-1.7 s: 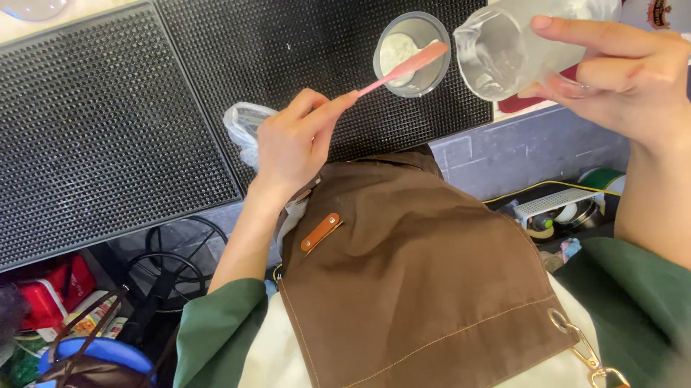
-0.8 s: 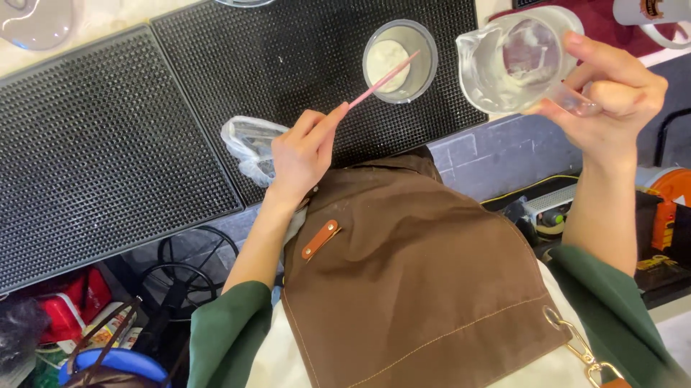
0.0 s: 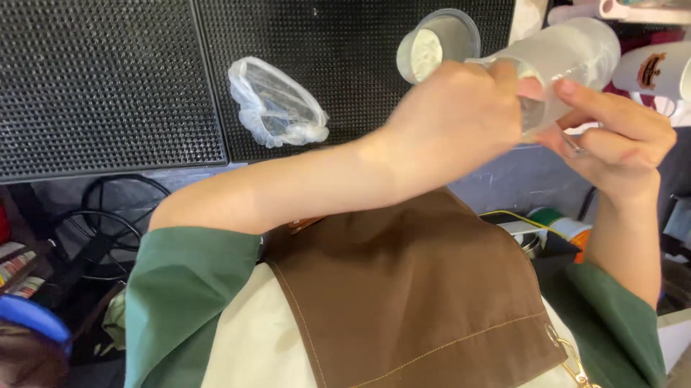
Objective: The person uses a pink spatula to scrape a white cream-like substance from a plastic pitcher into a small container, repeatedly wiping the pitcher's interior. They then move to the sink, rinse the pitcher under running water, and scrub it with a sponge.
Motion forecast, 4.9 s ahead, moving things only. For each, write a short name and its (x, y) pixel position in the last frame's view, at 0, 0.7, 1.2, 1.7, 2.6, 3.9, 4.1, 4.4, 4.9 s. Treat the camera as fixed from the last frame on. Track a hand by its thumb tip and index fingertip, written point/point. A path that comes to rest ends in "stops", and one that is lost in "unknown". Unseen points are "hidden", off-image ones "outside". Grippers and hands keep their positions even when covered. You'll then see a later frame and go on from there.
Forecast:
pink spatula: (527, 86) (545, 58) (481, 75) (444, 73) (436, 73) (572, 121) (562, 99) (577, 82) (635, 121)
clear plastic pitcher: (556, 67) (594, 66) (599, 58) (545, 76) (529, 90) (574, 113) (565, 111) (555, 113) (596, 119)
left hand: (491, 123)/(492, 103) (487, 96)/(482, 85) (399, 115)/(433, 89) (366, 110)/(395, 87) (368, 106)/(390, 88) (521, 146)/(522, 137) (505, 122)/(493, 129) (505, 105)/(493, 108) (571, 122)/(571, 105)
right hand: (532, 126)/(597, 144) (584, 112)/(640, 123) (585, 110)/(635, 123) (531, 118)/(578, 134) (514, 129)/(558, 146) (558, 145)/(572, 182) (554, 141)/(575, 177) (558, 150)/(604, 165) (625, 151)/(634, 133)

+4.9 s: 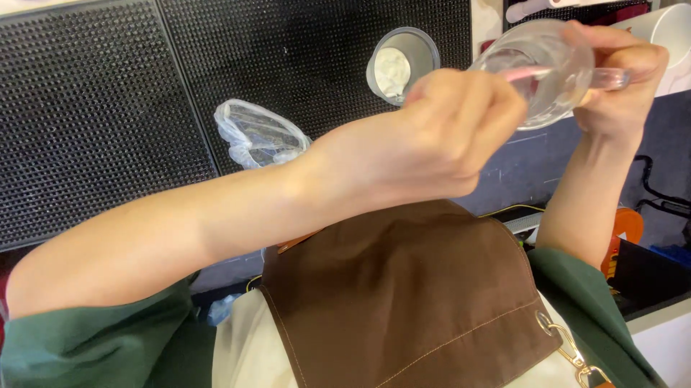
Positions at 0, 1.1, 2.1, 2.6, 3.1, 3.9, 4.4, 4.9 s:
pink spatula: (518, 73) (440, 76) (445, 96) (450, 68) (444, 71) (421, 88) (432, 85) (447, 82)
clear plastic pitcher: (537, 71) (487, 78) (514, 57) (503, 65) (514, 48) (497, 57) (499, 107) (518, 93)
left hand: (459, 89)/(451, 72) (388, 105)/(405, 77) (375, 125)/(408, 102) (366, 96)/(407, 71) (386, 91)/(417, 86) (365, 117)/(387, 90) (424, 96)/(412, 90) (368, 95)/(394, 69)
right hand: (570, 98)/(581, 75) (517, 112)/(590, 107) (528, 93)/(605, 103) (529, 91)/(602, 93) (491, 95)/(574, 112) (479, 116)/(562, 129) (541, 98)/(602, 70) (568, 70)/(546, 51)

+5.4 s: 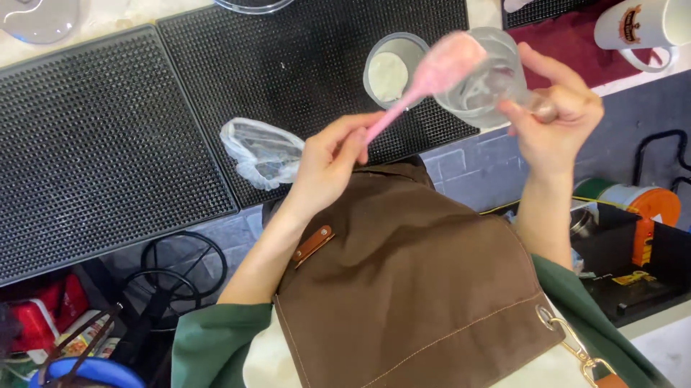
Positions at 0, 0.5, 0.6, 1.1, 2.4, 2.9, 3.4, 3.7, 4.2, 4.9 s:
pink spatula: (419, 88) (404, 107) (395, 110) (408, 103) (396, 78) (491, 16) (519, 1) outside stops
clear plastic pitcher: (483, 79) (502, 60) (507, 56) (529, 44) (521, 30) outside outside stops
small clear plastic cup of cream: (395, 70) (395, 70) (395, 70) (395, 70) (395, 70) (395, 70) (395, 70) (419, 59) (402, 56) (367, 58)
left hand: (361, 132)/(378, 116) (338, 141)/(354, 122) (330, 143)/(347, 126) (333, 140)/(348, 115) (342, 123)/(354, 102) (417, 67)/(439, 35) outside (380, 14)/outside (277, 141)/(272, 128) (298, 134)/(297, 117)
right hand: (500, 105)/(544, 126) (482, 106)/(539, 124) (489, 104)/(542, 122) (480, 92)/(528, 112) (501, 58)/(491, 66) (487, 70)/(470, 76) (438, 108)/(463, 95) (400, 92)/(456, 43) (376, 86)/(419, 37) (340, 101)/(379, 35)

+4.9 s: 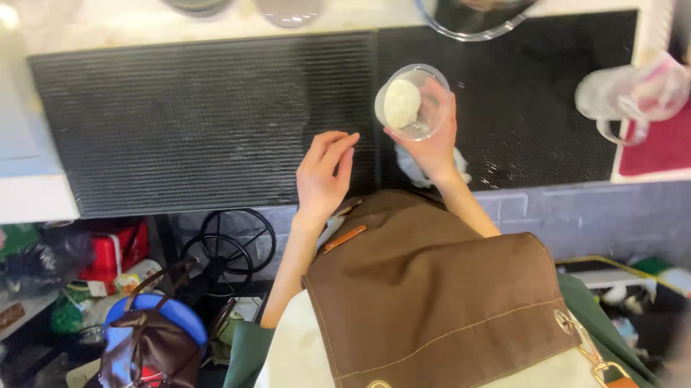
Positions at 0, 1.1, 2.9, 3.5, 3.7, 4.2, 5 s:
small clear plastic cup of cream: (412, 102) (270, 44) stops
clear plastic dome lid: hidden hidden hidden hidden outside (117, 12) (106, 7)
left hand: (350, 150)/(353, 136) outside outside outside outside (121, 6)/(101, 2) (124, 34)/outside
right hand: (386, 132)/(429, 83) (356, 126)/(398, 82) (370, 121)/(411, 84) (375, 117)/(416, 81) (377, 112)/(414, 77) (169, 1)/outside outside

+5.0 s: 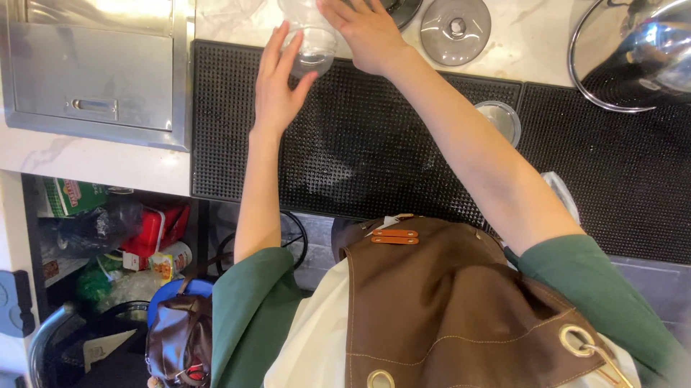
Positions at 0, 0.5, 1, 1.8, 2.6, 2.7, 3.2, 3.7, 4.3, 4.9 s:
small clear plastic cup of cream: (498, 123) (498, 123) (498, 123) (545, 154) (537, 151) (518, 157) stops
clear plastic dome lid: (310, 50) (334, 69) (550, 171) (536, 147) (531, 147) (537, 149) (518, 157) stops
stack of clear lids in a plastic sleeve: (304, 11) (269, 16) (269, 16) (269, 16) (269, 16) (269, 16) (269, 33) (252, 22) outside outside
left hand: (312, 73)/(301, 37) (322, 83)/(314, 83) (513, 149)/(524, 141) (501, 133)/(507, 124) (498, 136)/(501, 125) (481, 122)/(476, 107) (253, 14)/(226, 2) (245, 36)/(239, 44) outside outside
right hand: (356, 45)/(320, 0) (407, 134)/(412, 86) (507, 191)/(594, 147) (499, 172)/(567, 125) (492, 172)/(571, 126) (491, 174)/(580, 129) (497, 192)/(614, 173) (504, 186)/(604, 169) (505, 193)/(586, 181) (513, 189)/(593, 176)

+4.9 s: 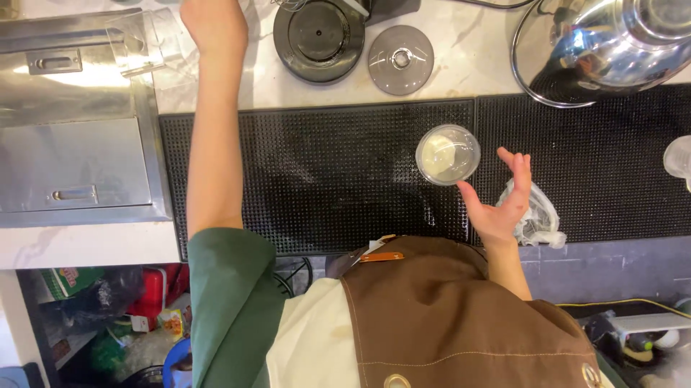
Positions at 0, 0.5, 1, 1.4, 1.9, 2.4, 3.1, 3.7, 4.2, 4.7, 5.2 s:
pink spatula: hidden hidden hidden (582, 155) (573, 232) (602, 226) (537, 117) (575, 140) (575, 140) (618, 112) (631, 163)
clear plastic pitcher: (679, 158) (679, 158) (679, 158) (602, 174) (593, 219) (619, 208) (555, 126) (560, 143) (560, 143) (560, 143) hidden
stack of clear lids in a plastic sleeve: (178, 27) outside outside hidden hidden hidden hidden hidden hidden hidden hidden
left hand: (224, 6)/(226, 9) (211, 24)/outside (420, 207)/(415, 215) (500, 215)/(504, 209) (511, 216)/(518, 212) (534, 239)/(544, 212) (505, 236)/(502, 221) (550, 214)/(548, 197) (505, 140)/(505, 123) (557, 150)/(556, 139) (601, 105)/(609, 103)
right hand: (460, 182)/(519, 157) (499, 191)/(526, 177) outside (574, 195)/(584, 219) (552, 244)/(564, 268) (578, 240)/(594, 265) (549, 145)/(569, 146) (572, 122)/(576, 111) unknown

